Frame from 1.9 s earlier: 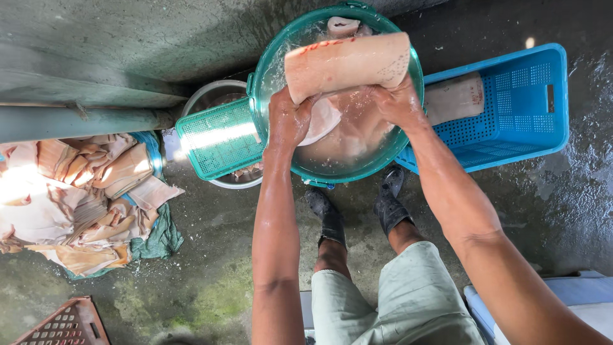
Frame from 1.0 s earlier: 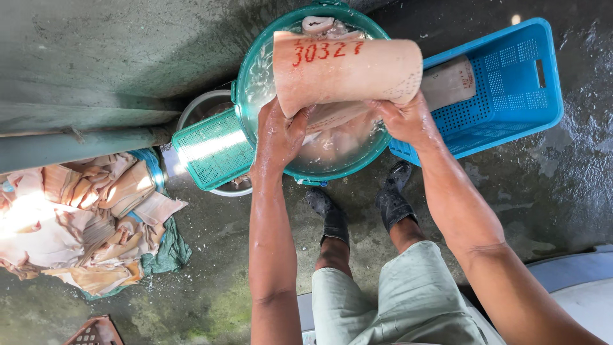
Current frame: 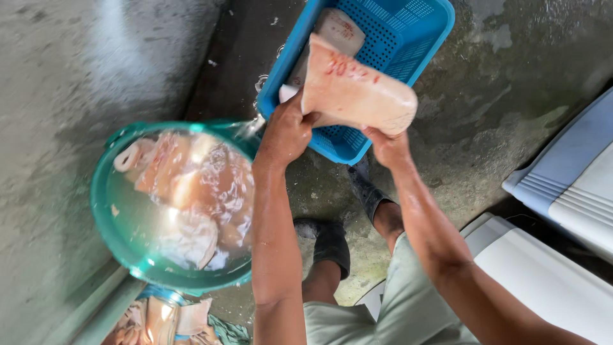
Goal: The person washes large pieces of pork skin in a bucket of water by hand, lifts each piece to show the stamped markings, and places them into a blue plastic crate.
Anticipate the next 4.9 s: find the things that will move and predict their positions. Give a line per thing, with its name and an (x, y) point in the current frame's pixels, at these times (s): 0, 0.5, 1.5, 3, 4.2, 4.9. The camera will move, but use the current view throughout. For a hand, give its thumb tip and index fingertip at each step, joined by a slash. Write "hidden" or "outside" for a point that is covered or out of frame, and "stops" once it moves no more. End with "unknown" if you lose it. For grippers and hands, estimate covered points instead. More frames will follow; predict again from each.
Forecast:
pork skin stamped 30327: (356, 92) (363, 83) (368, 48) (349, 73) stops
pork skin stamped 30317: hidden hidden hidden (211, 196) (237, 183) (234, 189)
left hand: (316, 113)/(315, 77) (340, 90)/(340, 67) (345, 93)/(345, 71) (222, 195)/(196, 198) (254, 178)/(252, 175) (257, 188)/(258, 180)
right hand: (364, 125)/(368, 108) (365, 108)/(367, 100) (350, 72)/(357, 54) (217, 177)/(211, 170) (232, 183)/(224, 164) (201, 190)/(195, 186)

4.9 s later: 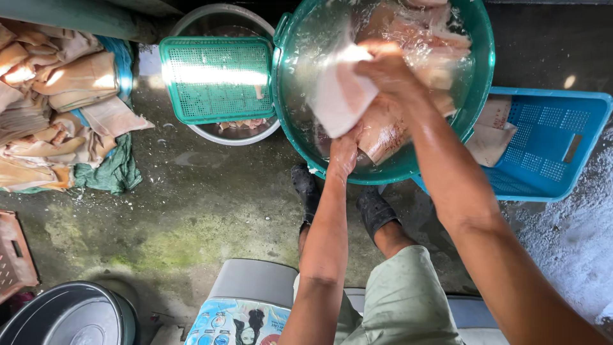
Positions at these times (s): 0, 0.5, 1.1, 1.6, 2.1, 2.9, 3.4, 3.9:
pork skin stamped 30317: (352, 101) (351, 104) (351, 71) (363, 70) (364, 87) (369, 99) (364, 90) (385, 67)
left hand: (359, 123)/(357, 117) (341, 122)/(354, 115) (330, 104)/(348, 94) (341, 93)/(336, 85) (333, 102)/(344, 98) (354, 110)/(356, 110) (350, 102)/(341, 88) (364, 95)/(342, 64)
right hand: (351, 66)/(346, 54) (377, 169)/(360, 157) (345, 120)/(345, 102) (381, 135)/(384, 108) (355, 104)/(374, 84) (382, 80)/(379, 77) (389, 89)/(383, 67) (399, 102)/(402, 62)

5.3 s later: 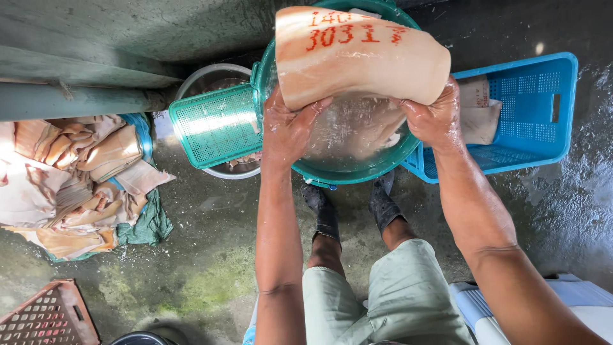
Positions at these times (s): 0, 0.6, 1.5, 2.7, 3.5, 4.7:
pork skin stamped 30317: (359, 58) (376, 77) (388, 89) (490, 128) (564, 178) (468, 157)
left hand: (328, 100)/(319, 76) (332, 116)/(329, 98) (339, 121)/(341, 105) (430, 141)/(451, 122) (548, 174)/(572, 155) (436, 157)/(451, 152)
right hand: (391, 93)/(394, 87) (409, 105)/(415, 93) (414, 120)/(424, 104) (475, 165)/(502, 155) (506, 202)/(531, 197) (455, 155)/(474, 160)

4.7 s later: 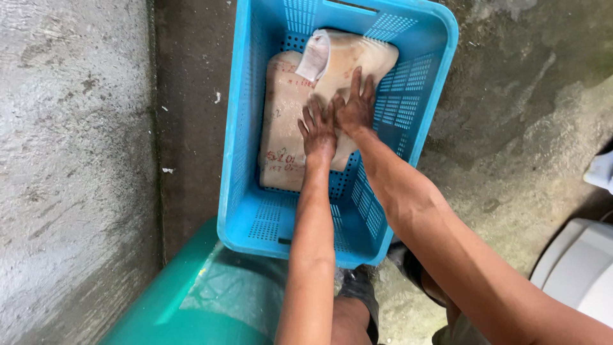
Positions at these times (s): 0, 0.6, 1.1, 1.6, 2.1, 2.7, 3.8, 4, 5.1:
pork skin stamped 30317: (347, 81) (342, 91) (295, 156) stops
left hand: (327, 128)/(330, 102) (331, 138)/(323, 109) (265, 199)/(241, 163) outside outside outside outside outside outside
right hand: (336, 98)/(360, 69) (336, 114)/(348, 83) (262, 187)/(255, 137) outside outside outside (148, 331)/(121, 320) (146, 340)/(124, 325) outside

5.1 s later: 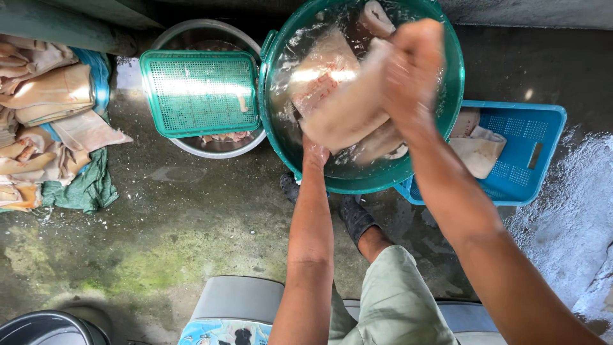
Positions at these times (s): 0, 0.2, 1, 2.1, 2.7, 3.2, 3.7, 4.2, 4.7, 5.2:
pork skin with ragged fatty edge: (347, 94) (344, 80) (349, 91) (382, 84) (357, 108) (437, 73) (563, 119) (559, 146) outside outside
left hand: (316, 110)/(324, 108) (310, 111)/(326, 108) (314, 108)/(324, 113) (353, 119)/(347, 105) (334, 109)/(322, 92) (386, 114)/(381, 77) (452, 147)/(491, 112) (472, 160)/(526, 107) (558, 197)/outside (609, 237)/outside
right hand: (403, 48)/(404, 47) (341, 40)/(345, 21) (339, 104)/(345, 85) (394, 113)/(398, 97) (369, 105)/(381, 78) (441, 114)/(466, 83) (526, 157)/(555, 147) (518, 183)/(536, 177) (552, 217)/(583, 215) (569, 269)/(607, 264)

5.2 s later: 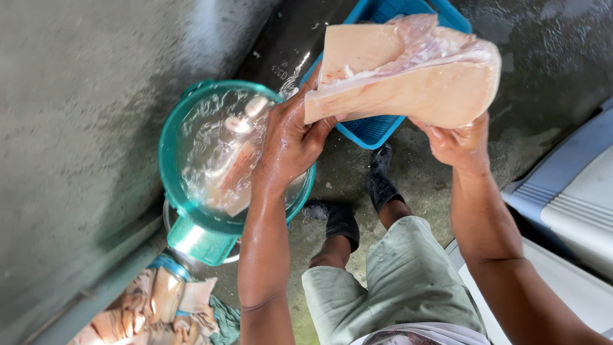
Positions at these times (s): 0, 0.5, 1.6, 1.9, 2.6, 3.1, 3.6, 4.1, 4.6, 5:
pork skin with ragged fatty edge: (404, 75) (436, 73) (413, 74) (407, 76) (404, 57) stops
smooth pink pork skin piece: hidden hidden hidden hidden hidden (260, 163) (260, 163) (253, 156) (265, 149) (275, 142)
left hand: (342, 110)/(340, 86) (392, 93)/(392, 56) (379, 100)/(395, 80) (381, 113)/(386, 97) (396, 90)/(400, 67) (322, 77)/(309, 48) (269, 150)/(245, 145) (285, 167)/(245, 178) (280, 171)/(271, 162) (304, 161)/(305, 157)
right hand: (418, 117)/(432, 86) (414, 129)/(419, 113) (408, 90)/(429, 82) (389, 89)/(404, 74) (403, 68)/(420, 48) (327, 73)/(327, 38) (275, 141)/(258, 127) (278, 148)/(268, 141) (250, 114)/(245, 109) (253, 160)/(246, 147)

